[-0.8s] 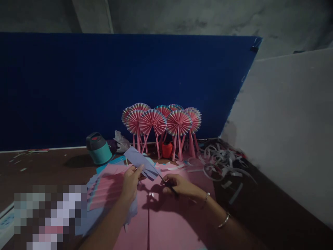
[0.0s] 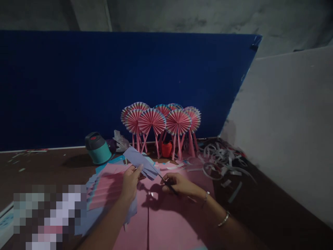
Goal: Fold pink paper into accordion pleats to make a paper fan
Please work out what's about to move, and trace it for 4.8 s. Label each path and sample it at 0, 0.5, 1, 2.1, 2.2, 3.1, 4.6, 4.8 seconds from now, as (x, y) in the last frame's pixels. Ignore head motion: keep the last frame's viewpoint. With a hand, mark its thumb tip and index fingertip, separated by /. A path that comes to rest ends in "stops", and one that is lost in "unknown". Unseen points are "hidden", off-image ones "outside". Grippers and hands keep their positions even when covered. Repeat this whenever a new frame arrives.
lavender paper piece: (141, 163) (141, 163) (141, 163) (142, 163) (142, 163) (147, 166) (149, 168) (149, 168)
left hand: (144, 164)/(144, 165) (144, 164)/(143, 166) (145, 165)/(144, 166) (145, 165)/(144, 166) (145, 165)/(145, 167) (151, 168)/(150, 168) (150, 167)/(152, 169) (151, 167)/(154, 170)

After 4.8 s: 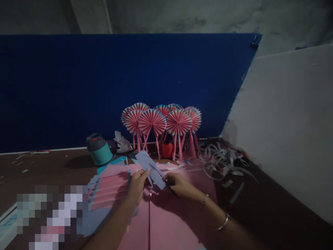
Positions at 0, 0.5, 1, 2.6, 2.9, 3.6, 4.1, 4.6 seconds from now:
lavender paper piece: (150, 169) (153, 171) (153, 171) (157, 177) (157, 178) (158, 179) stops
left hand: (152, 168)/(155, 171) (155, 170)/(157, 174) (154, 169)/(157, 174) (153, 170)/(152, 178) unknown
right hand: (161, 192)/(161, 185) (163, 190)/(162, 185) (163, 190)/(162, 185) (166, 189)/(162, 185) (168, 189)/(163, 185) (164, 187)/(163, 182) (162, 186)/(161, 183) (165, 186)/(165, 182)

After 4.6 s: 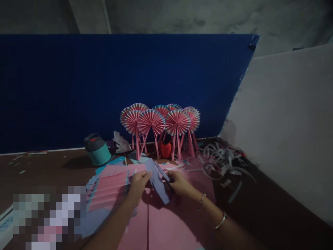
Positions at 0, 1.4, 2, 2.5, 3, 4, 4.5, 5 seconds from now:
black-handled scissors: (166, 181) (182, 167) (185, 170) stops
lavender paper piece: (157, 181) (133, 163) stops
narrow lavender paper strip: hidden (175, 206) (167, 194) (163, 193) stops
left hand: (154, 171)/(152, 179) (175, 209)/(167, 213) (164, 198)/(164, 201) (152, 195)/(152, 198) (150, 197)/(149, 201) (146, 198)/(142, 201) (145, 198)/(144, 201) (144, 197)/(145, 199)
right hand: (164, 186)/(164, 182) (189, 177)/(187, 175) (170, 194)/(169, 191) (174, 188)/(177, 190) (171, 188)/(176, 190) (174, 187)/(176, 191) (176, 190)/(177, 193) (178, 189)/(177, 192)

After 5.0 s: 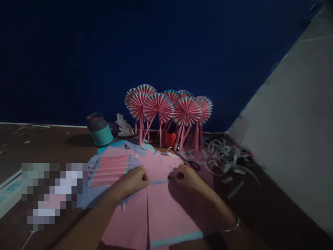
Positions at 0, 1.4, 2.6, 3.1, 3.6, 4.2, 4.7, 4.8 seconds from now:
left hand: (143, 181)/(144, 183) (153, 182)/(162, 180) (163, 192)/(167, 184) (159, 193)/(167, 185) (161, 197)/(170, 191) (163, 197)/(169, 192) stops
right hand: (178, 179)/(177, 181) (177, 178)/(179, 182) (180, 176)/(184, 181) (179, 177)/(185, 182) (178, 178)/(184, 183) (180, 177)/(180, 182) (179, 179)/(181, 185) (179, 180)/(181, 186)

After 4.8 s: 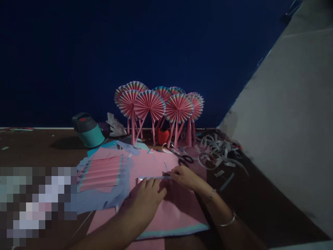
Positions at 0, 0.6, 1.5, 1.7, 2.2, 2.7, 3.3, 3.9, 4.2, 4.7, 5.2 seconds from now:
lavender paper piece: (127, 148) (127, 148) (127, 148) (127, 148) (127, 148) (127, 148) (127, 148) (127, 148) (127, 148) (127, 148) (138, 146)
left hand: (158, 195)/(163, 190) (159, 198)/(162, 194) (158, 197)/(162, 192) (158, 197)/(164, 189) (157, 197)/(164, 187) (157, 198)/(164, 188) (155, 197)/(164, 187) (151, 197)/(164, 188) (153, 195)/(165, 188) (129, 159)/(133, 158) (130, 151)/(131, 155)
right hand: (173, 177)/(175, 183) (173, 177)/(177, 184) (173, 174)/(177, 182) (174, 174)/(177, 180) (176, 176)/(178, 182) (175, 175)/(176, 181) (183, 173)/(181, 173) (177, 174)/(172, 174) (179, 178)/(170, 179) (175, 173)/(172, 177) (171, 171)/(168, 173)

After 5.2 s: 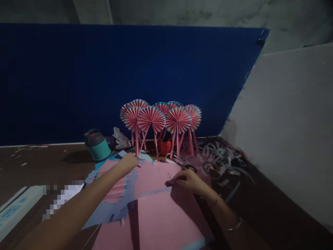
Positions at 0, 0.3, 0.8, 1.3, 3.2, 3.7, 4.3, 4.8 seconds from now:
lavender paper piece: (142, 158) (136, 157) (158, 163) (184, 158) (197, 164) (197, 160) (174, 163) (162, 158)
narrow lavender paper strip: (156, 191) (157, 202) (161, 222) (171, 209) (159, 177) (159, 179) (162, 178) (162, 178)
pink sheet with blue border: (170, 217) (175, 223) (185, 229) (188, 229) (162, 199) (163, 202) stops
left hand: (134, 163)/(136, 166) (132, 159)/(135, 157) (151, 174)/(157, 161) (164, 235)/(164, 190) (145, 185)/(151, 188) (148, 189)/(150, 192) (171, 159)/(169, 165) (159, 154)/(155, 158)
right hand: (174, 182)/(171, 183) (178, 187)/(169, 184) (174, 168)/(169, 176) (180, 163)/(179, 163) (188, 158)/(190, 165) (193, 156)/(191, 159) (178, 168)/(177, 172) (187, 168)/(182, 167)

